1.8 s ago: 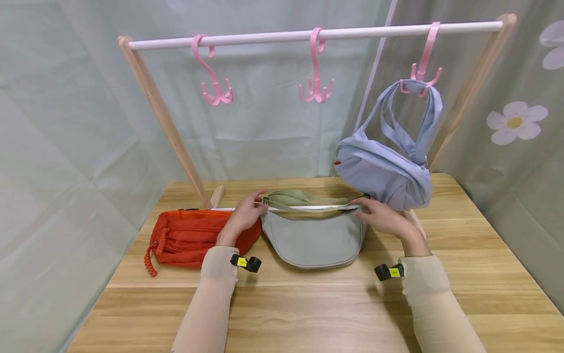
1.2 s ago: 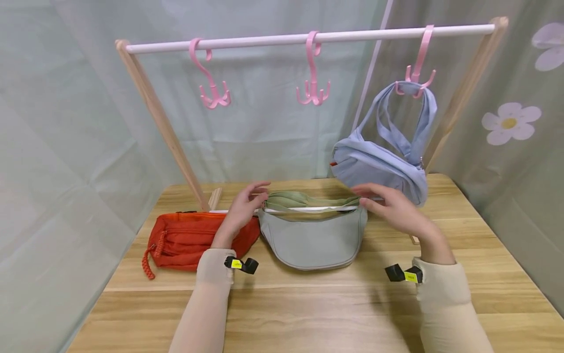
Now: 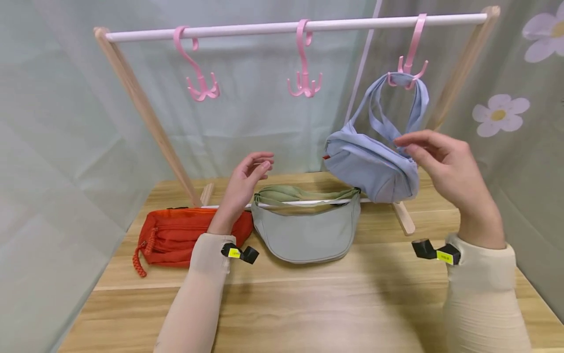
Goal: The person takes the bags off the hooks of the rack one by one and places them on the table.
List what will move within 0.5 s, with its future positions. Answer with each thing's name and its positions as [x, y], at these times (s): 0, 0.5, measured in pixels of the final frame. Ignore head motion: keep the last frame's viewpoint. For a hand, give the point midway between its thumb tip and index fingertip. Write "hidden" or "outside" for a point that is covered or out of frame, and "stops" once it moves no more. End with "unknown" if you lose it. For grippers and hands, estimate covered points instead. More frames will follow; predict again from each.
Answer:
left hand: [260, 160] [272, 149]
right hand: [394, 146] [436, 58]

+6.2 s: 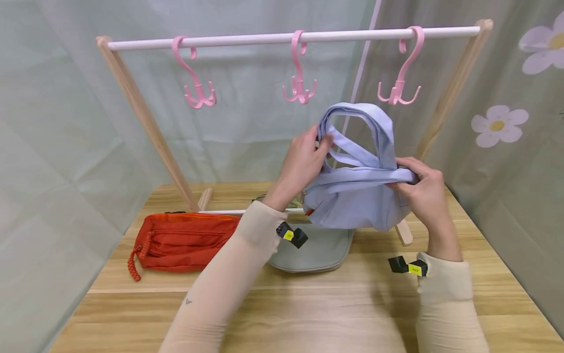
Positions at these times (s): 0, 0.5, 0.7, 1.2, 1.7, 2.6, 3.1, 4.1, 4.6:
light blue fabric bag: [359, 197] [388, 200] [392, 202] [409, 218] [415, 238] [408, 238] [409, 242] [405, 244] [399, 244]
left hand: [322, 138] [333, 173] [333, 190] [350, 213] [358, 232] [357, 246] [357, 246] [351, 229] [319, 196]
right hand: [380, 171] [417, 173] [426, 176] [439, 187] [434, 201] [416, 202] unknown

